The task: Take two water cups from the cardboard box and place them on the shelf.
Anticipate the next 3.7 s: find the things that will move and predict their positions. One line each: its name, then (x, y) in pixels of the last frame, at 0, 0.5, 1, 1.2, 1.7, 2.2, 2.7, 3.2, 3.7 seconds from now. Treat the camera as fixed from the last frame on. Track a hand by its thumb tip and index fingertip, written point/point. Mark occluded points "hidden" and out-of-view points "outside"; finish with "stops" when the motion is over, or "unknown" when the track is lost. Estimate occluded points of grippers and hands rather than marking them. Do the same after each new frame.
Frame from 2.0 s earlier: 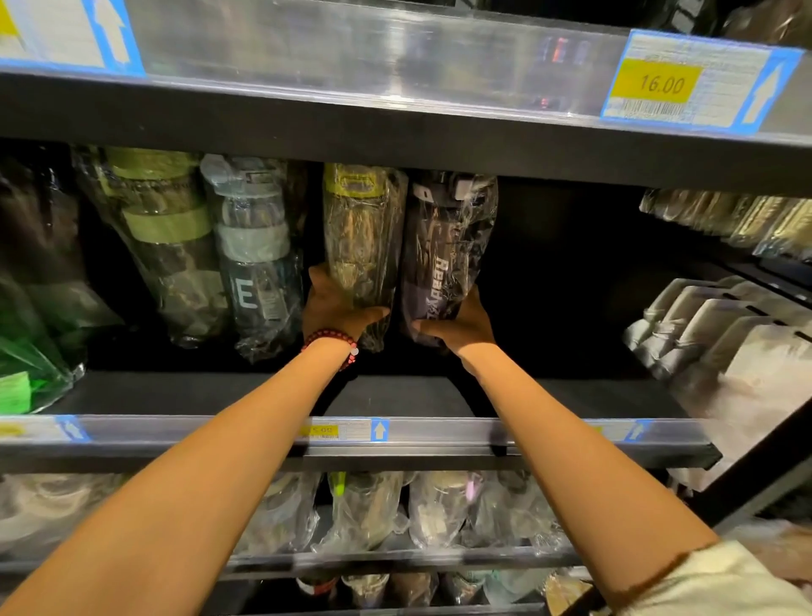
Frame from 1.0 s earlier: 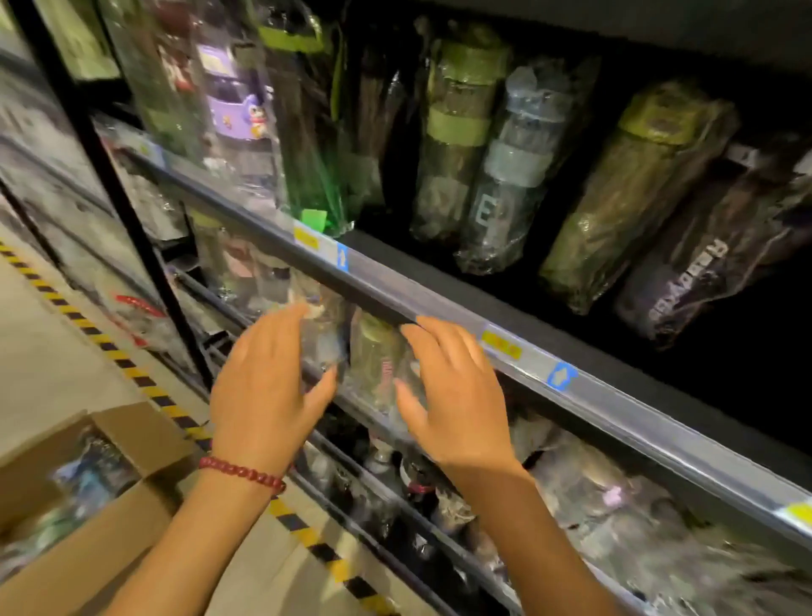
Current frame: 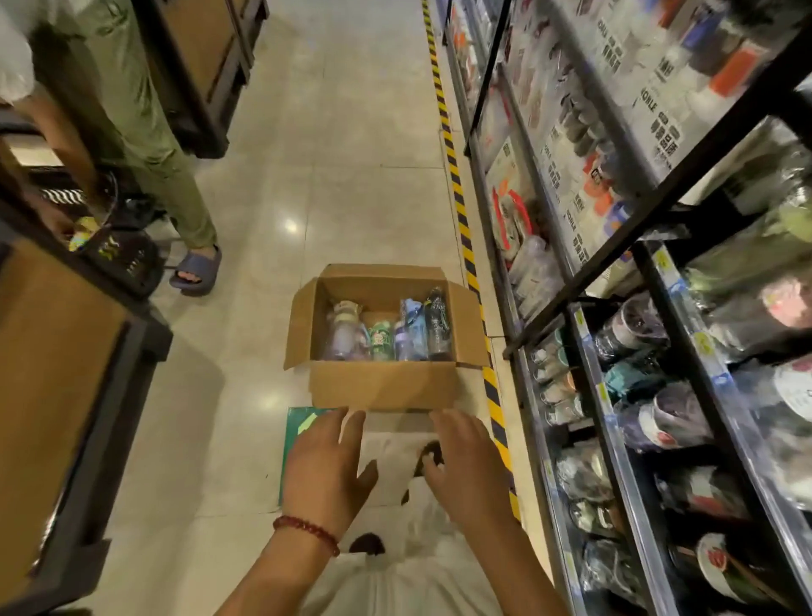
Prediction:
light blue bottle with black strap: (415, 329) (415, 329) (415, 329) (415, 329) (401, 331) (391, 324) (376, 263) (387, 193) (411, 149)
smoky bottle with black and lime lid: (438, 325) (438, 325) (438, 325) (438, 325) (424, 337) (416, 336) (424, 276) (457, 211) (487, 213)
left hand: (370, 499)/(360, 437) (379, 321)/(365, 299) (387, 311)/(375, 300) (405, 327)/(394, 316) (413, 336)/(397, 339) (407, 323)/(385, 337) (391, 272)/(382, 268) (407, 208)/(395, 199) (420, 166)/(416, 155)
right hand: (421, 485)/(428, 432) (407, 300)/(407, 280) (417, 316)/(424, 307) (424, 330)/(441, 319) (410, 331)/(424, 340) (408, 329)/(428, 334) (413, 275)/(429, 273) (437, 211)/(464, 201) (459, 205)/(500, 202)

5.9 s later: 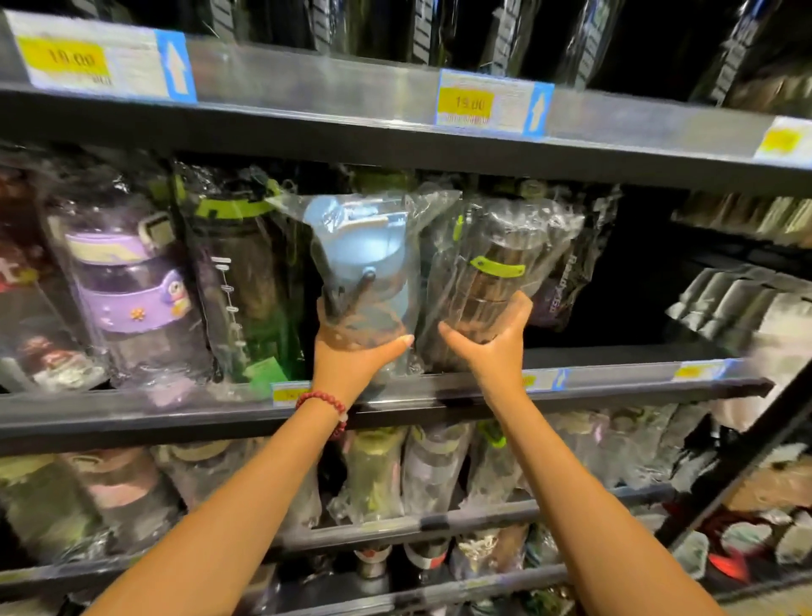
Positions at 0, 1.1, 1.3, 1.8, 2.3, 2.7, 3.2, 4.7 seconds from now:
light blue bottle with black strap: (364, 282) (366, 285) (367, 285) (355, 303) stops
smoky bottle with black and lime lid: (485, 286) (451, 285) (453, 285) (452, 296) stops
left hand: (406, 340)/(374, 314) (398, 337)/(361, 295) (398, 337)/(359, 297) (365, 381)/(317, 327) outside unknown
right hand: (442, 327)/(498, 288) (422, 337)/(466, 306) (422, 337)/(468, 306) (440, 365)/(487, 307) outside unknown

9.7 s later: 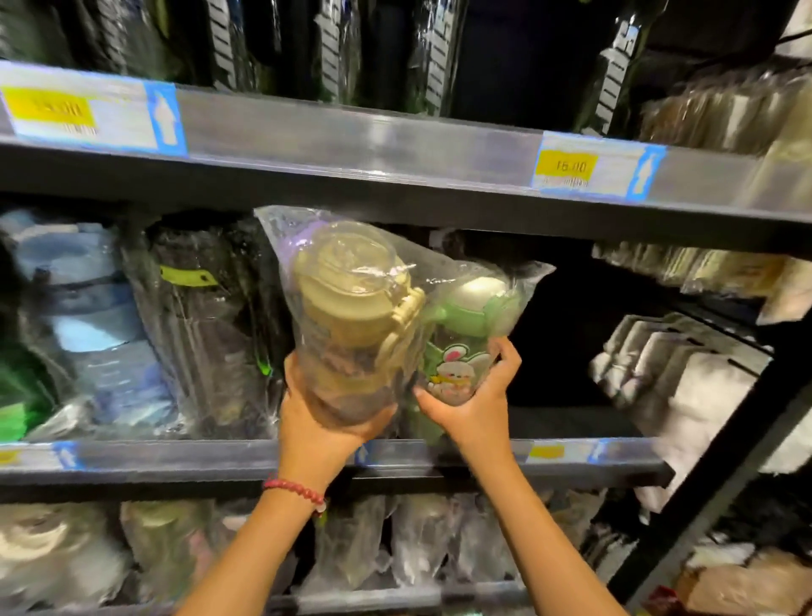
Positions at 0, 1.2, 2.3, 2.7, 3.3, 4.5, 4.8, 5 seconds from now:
green rabbit bottle with white cap: (462, 359) (449, 349) stops
left hand: (396, 412)/(317, 356) (381, 400)/(320, 348) outside/(31, 548) unknown
right hand: (421, 396)/(484, 344) (413, 389)/(454, 353) (216, 551)/(257, 463) unknown

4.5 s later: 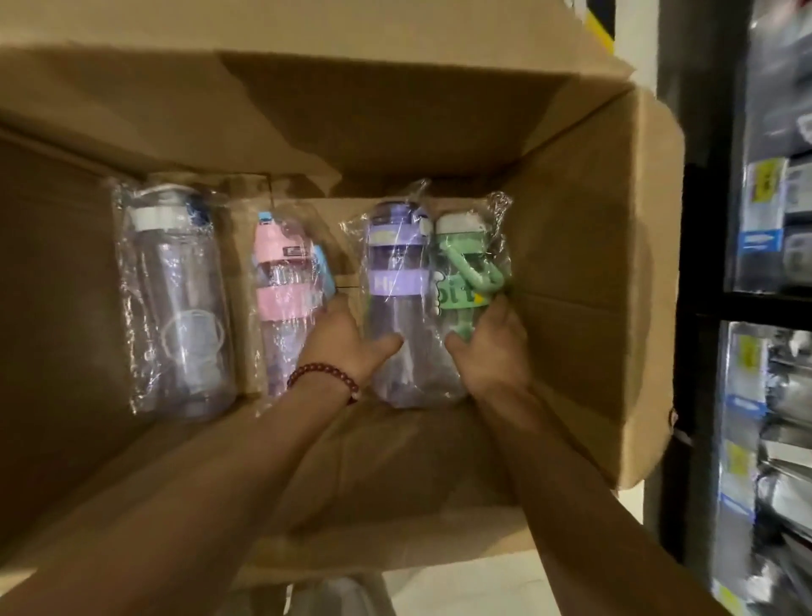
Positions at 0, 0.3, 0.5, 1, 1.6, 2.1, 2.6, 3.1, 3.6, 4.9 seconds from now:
purple Hi bottle: (398, 298) (400, 296) (398, 295) (347, 272) hidden hidden hidden hidden hidden hidden
green rabbit bottle with front strap: (464, 292) (463, 294) (461, 292) (498, 284) hidden hidden hidden hidden hidden hidden
left hand: (406, 334)/(352, 296) (424, 321)/(379, 293) (441, 322)/(397, 299) (413, 328)/(293, 243) unknown
right hand: (445, 332)/(495, 296) (427, 323)/(486, 306) (427, 322)/(480, 306) (410, 334)/(497, 299) unknown

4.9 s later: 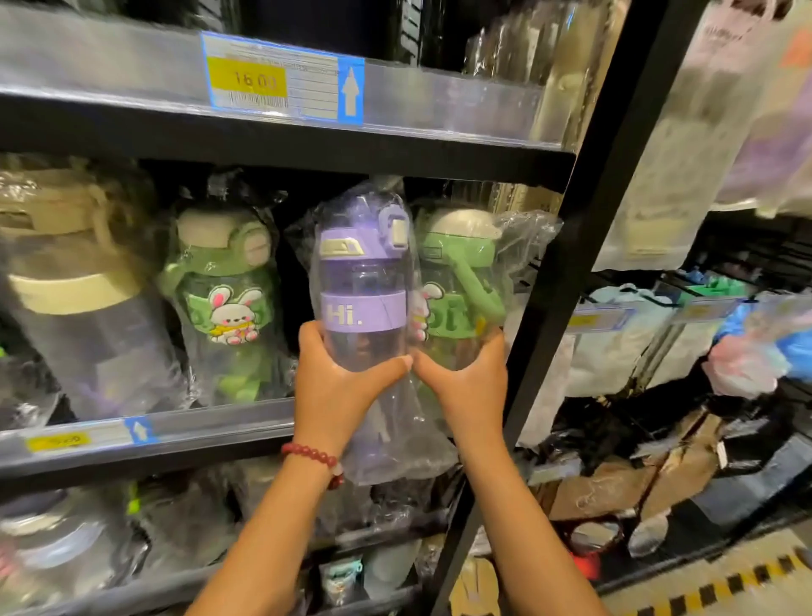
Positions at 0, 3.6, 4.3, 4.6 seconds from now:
purple Hi bottle: (365, 324) (336, 253) stops
green rabbit bottle with front strap: (457, 315) (427, 265) stops
left hand: (406, 361)/(353, 324) (368, 300)/(319, 295) (362, 302)/(295, 282) (362, 306)/(297, 284)
right hand: (402, 348)/(460, 313) (395, 299)/(434, 280) (393, 288)/(439, 270) (396, 292)/(438, 274)

